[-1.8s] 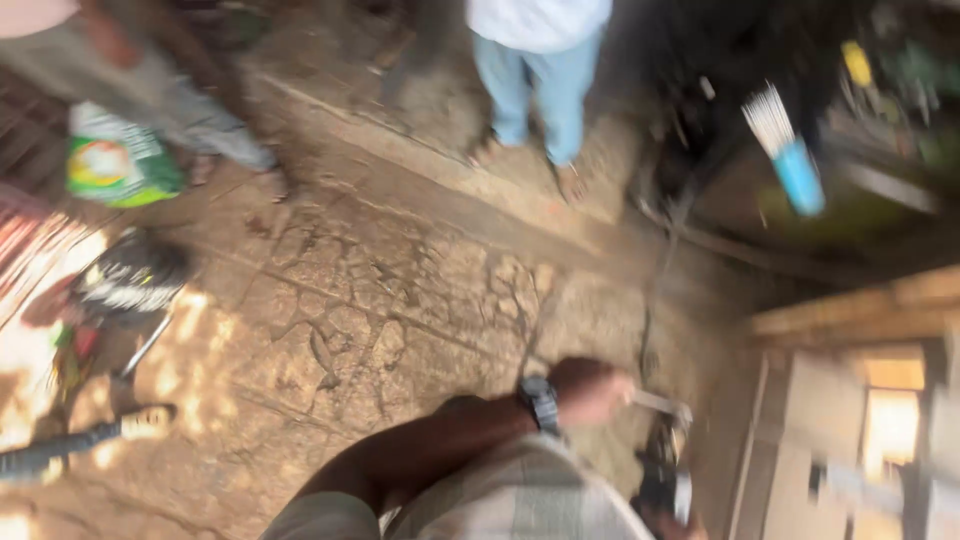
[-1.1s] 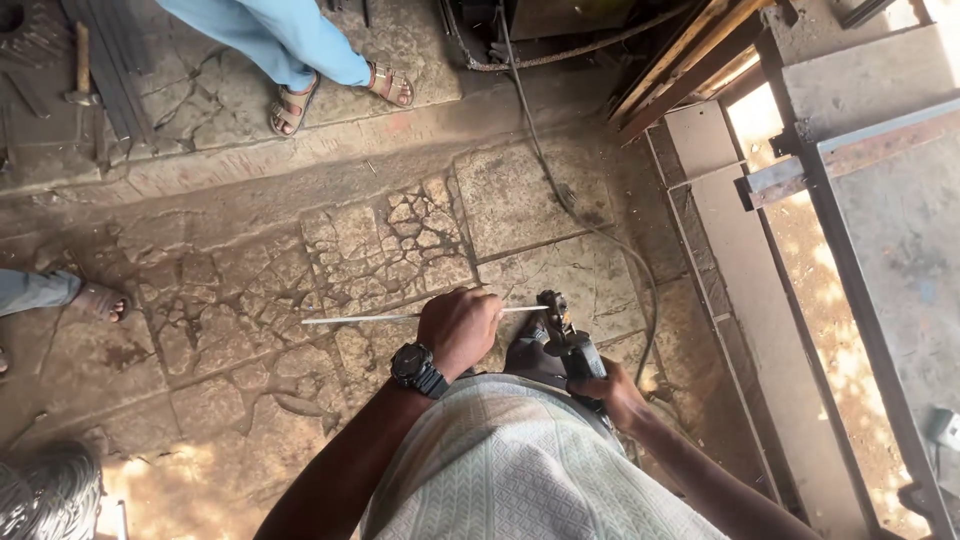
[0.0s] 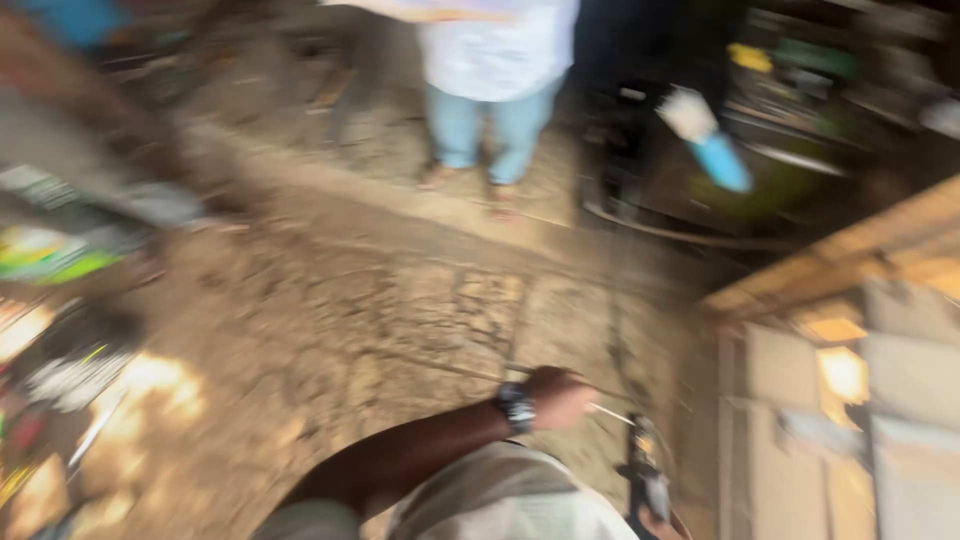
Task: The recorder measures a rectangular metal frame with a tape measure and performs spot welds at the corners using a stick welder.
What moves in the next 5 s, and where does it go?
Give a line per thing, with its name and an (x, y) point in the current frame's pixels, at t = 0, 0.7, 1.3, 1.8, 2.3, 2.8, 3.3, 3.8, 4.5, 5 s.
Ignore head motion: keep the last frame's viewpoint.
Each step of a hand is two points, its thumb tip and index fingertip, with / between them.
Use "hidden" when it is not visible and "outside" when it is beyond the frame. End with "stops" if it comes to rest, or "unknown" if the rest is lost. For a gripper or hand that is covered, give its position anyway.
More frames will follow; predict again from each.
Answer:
blue and black electrode holder with cable: (646, 472) (789, 520) outside outside outside outside outside outside outside outside
thin welding rod: (578, 399) (771, 365) outside outside outside outside outside outside outside outside
left hand: (589, 410)/(582, 406) (756, 320)/(755, 274) (809, 423)/(833, 407) (853, 464)/(866, 455) (852, 465)/(853, 455) (847, 460)/(850, 452) stops
right hand: (637, 532)/(635, 515) outside/(762, 505) outside outside outside outside outside outside outside outside

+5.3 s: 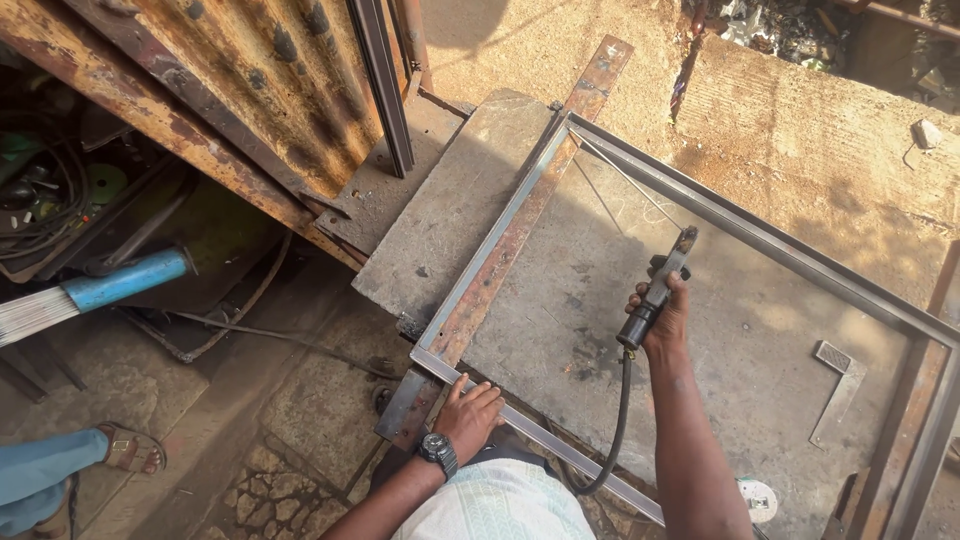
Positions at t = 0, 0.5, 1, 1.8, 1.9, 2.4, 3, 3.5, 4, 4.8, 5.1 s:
blue and black electrode holder with cable: (660, 285) (621, 258) (624, 256) (618, 259) (618, 259) (619, 259) (621, 258) (654, 340) (593, 501) (562, 504) (556, 514)
thin welding rod: (627, 181) (595, 168) (599, 159) (597, 172) (597, 173) (596, 169) (594, 167) (612, 232) (490, 396) (463, 424) (457, 433)
left hand: (501, 420)/(500, 404) (500, 420)/(501, 402) (500, 419)/(500, 401) (500, 418)/(502, 399) (501, 419)/(502, 399) (501, 418)/(502, 399) (502, 416)/(502, 398) (496, 418)/(495, 399) (488, 422)/(488, 400) outside outside
right hand: (666, 275)/(652, 267) (581, 287)/(620, 267) (573, 289)/(620, 267) (571, 287)/(613, 265) (570, 289)/(613, 264) (573, 288)/(616, 265) (572, 289)/(615, 268) (609, 373)/(649, 352) outside/(581, 492) outside/(571, 514) outside/(567, 523)

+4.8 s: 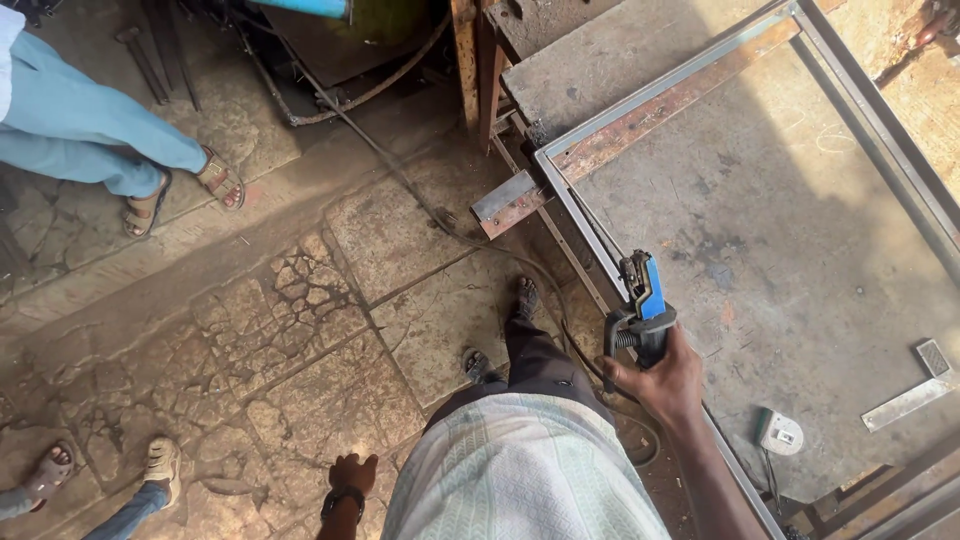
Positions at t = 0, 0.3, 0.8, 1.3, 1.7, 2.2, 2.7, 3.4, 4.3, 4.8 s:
blue and black electrode holder with cable: (646, 314) (637, 319) (636, 325) (633, 325) (632, 328) (635, 326) (652, 331) (870, 510) (651, 325) (648, 317)
thin welding rod: (590, 213) (581, 217) (582, 221) (577, 220) (581, 232) (582, 226) (606, 217) (868, 322) (596, 231) (599, 230)
left hand: (379, 455)/(357, 455) (399, 425)/(381, 419) (392, 421)/(376, 417) (394, 420)/(379, 417) (392, 419)/(376, 414) (396, 417)/(381, 413) (396, 412)/(382, 407) (439, 388)/(424, 383) (420, 424)/(404, 419) (417, 420)/(401, 415)
right hand: (602, 364)/(644, 331) (594, 367)/(638, 336) (591, 375)/(641, 319) (588, 377)/(634, 326) (585, 375)/(634, 331) (588, 377)/(636, 329) (600, 376)/(644, 338) (812, 513)/(851, 486) (610, 378)/(652, 347) (605, 367)/(650, 332)

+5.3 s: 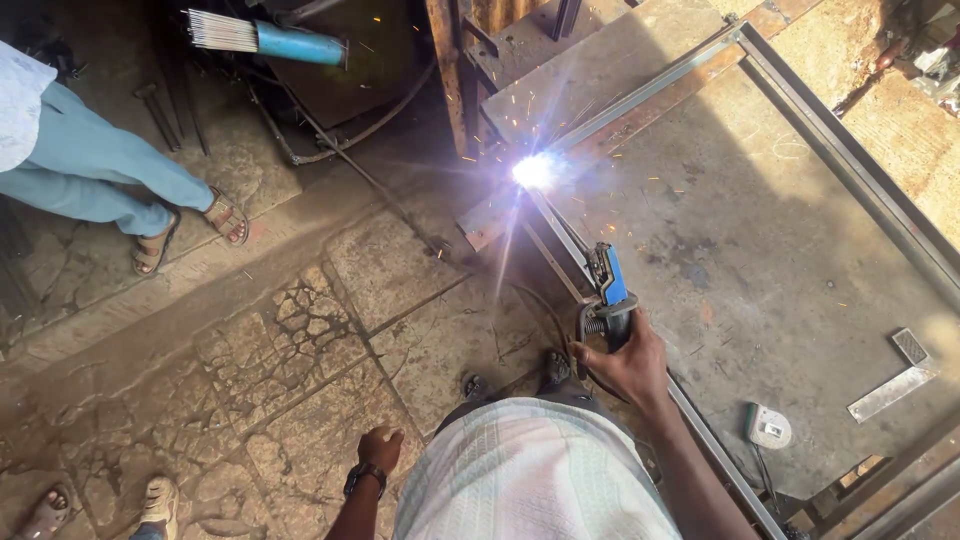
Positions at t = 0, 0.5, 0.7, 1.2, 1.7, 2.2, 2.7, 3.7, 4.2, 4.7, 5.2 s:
blue and black electrode holder with cable: (612, 299) (614, 300) (646, 311) outside outside outside outside outside outside outside outside
thin welding rod: (564, 219) (566, 219) (614, 213) outside outside outside outside outside outside outside outside
left hand: (404, 429)/(388, 425) (405, 428)/(389, 425) (407, 429)/(393, 424) (434, 412)/(419, 407) (547, 336)/(535, 328) (596, 305)/(587, 301) (606, 306)/(593, 298) (592, 305)/(572, 294) (593, 306)/(584, 302) stops
right hand: (572, 349)/(616, 314) (574, 350)/(618, 321) (594, 354)/(633, 319) (917, 482)/(955, 470) outside outside outside outside outside stops

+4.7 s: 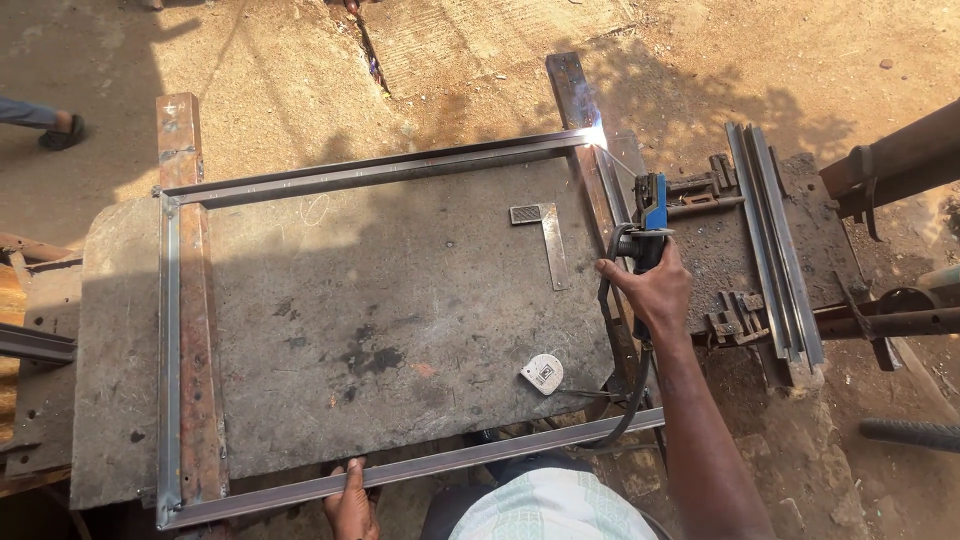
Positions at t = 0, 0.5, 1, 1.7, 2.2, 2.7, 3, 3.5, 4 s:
blue and black electrode holder with cable: (648, 233) (645, 234) (650, 234) (737, 512) outside outside outside outside outside
thin welding rod: (618, 160) (618, 161) (620, 159) (703, 368) (709, 488) (709, 486) (705, 483) (705, 483) (713, 483)
left hand: (353, 464)/(352, 463) (353, 463)/(354, 459) (355, 464)/(359, 461) (353, 448)/(361, 450) stops
right hand: (598, 265)/(645, 247) (597, 266)/(648, 249) (599, 266)/(648, 248) (679, 524)/(714, 511) outside outside outside outside outside

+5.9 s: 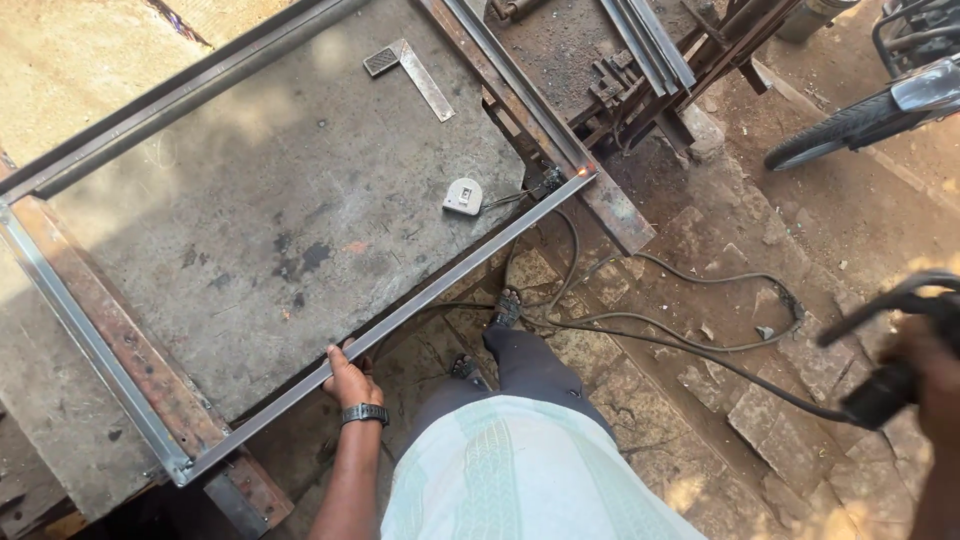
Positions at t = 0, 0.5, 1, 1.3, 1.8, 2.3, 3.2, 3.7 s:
blue and black electrode holder with cable: (912, 360) (669, 297) (654, 296) (653, 298) (654, 298) (655, 296) (658, 298) (806, 339)
right hand: (911, 337)/(940, 319) (648, 328)/(663, 313) (634, 325)/(650, 310) (630, 327)/(650, 309) (634, 326)/(652, 311) (634, 327)/(649, 311) (637, 325)/(653, 308) (799, 348)/(806, 315)

